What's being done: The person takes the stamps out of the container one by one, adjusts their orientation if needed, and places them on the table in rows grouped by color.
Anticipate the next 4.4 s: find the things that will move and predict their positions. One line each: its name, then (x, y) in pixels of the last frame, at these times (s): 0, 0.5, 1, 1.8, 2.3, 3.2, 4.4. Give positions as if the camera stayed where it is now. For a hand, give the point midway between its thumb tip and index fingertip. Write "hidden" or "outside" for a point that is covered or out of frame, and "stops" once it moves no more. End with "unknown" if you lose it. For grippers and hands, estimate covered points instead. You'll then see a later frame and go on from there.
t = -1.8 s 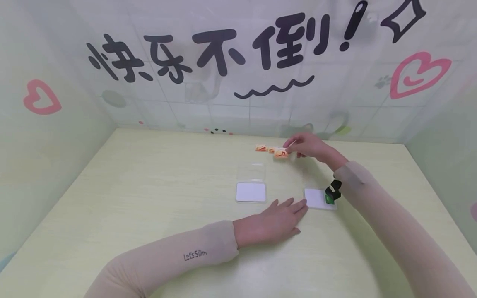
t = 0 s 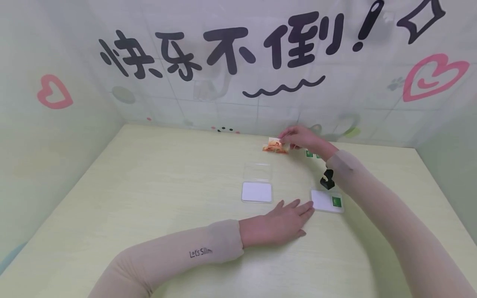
orange and white stamp: (275, 143) (272, 140) (267, 141) (260, 141) (258, 143) (257, 145) (255, 147)
right hand: (273, 140) (269, 138) (265, 139) (258, 140) (255, 142) stops

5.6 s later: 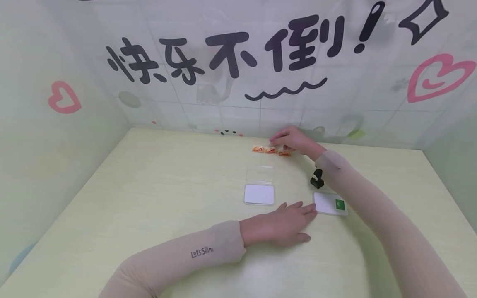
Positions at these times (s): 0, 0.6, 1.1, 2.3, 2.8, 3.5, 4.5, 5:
left hand: (307, 225) (311, 220) (312, 213) (308, 201) stops
right hand: (264, 143) (269, 143) (277, 143) (291, 150) (299, 155) (308, 161) (319, 171) (323, 175)

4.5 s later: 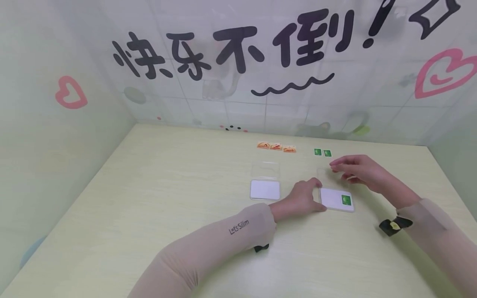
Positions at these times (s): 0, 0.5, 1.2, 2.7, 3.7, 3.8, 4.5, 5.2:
right hand: (325, 167) (328, 171) (331, 177) (342, 192) (342, 198) stops

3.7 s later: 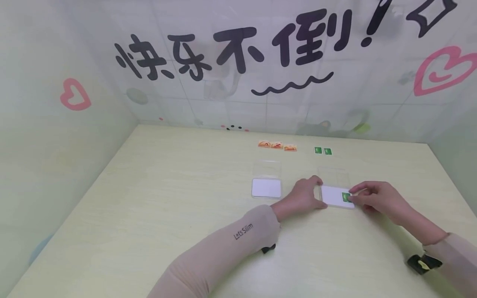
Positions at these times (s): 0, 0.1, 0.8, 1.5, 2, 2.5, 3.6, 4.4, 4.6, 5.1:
green stamp: (347, 197) (347, 197) (347, 196) (347, 197) (348, 196) (349, 195) (350, 192) (351, 185) (350, 183) (350, 178)
right hand: (343, 196) (343, 196) (343, 196) (343, 195) (346, 194) (346, 193) (347, 188) (348, 180) (347, 178) (346, 173)

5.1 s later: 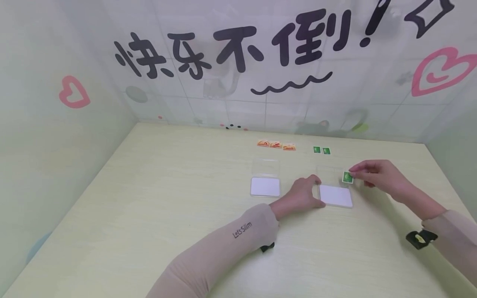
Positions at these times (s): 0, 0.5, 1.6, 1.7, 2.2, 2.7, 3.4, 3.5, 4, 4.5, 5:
green stamp: (348, 177) (344, 172) (337, 166) (337, 165) (335, 162) (332, 160) (328, 157) (327, 156) (326, 153) (324, 151) (321, 149)
right hand: (344, 173) (340, 168) (334, 161) (333, 161) (332, 158) (328, 156) (325, 152) (324, 152) (322, 149) (320, 147) (317, 145)

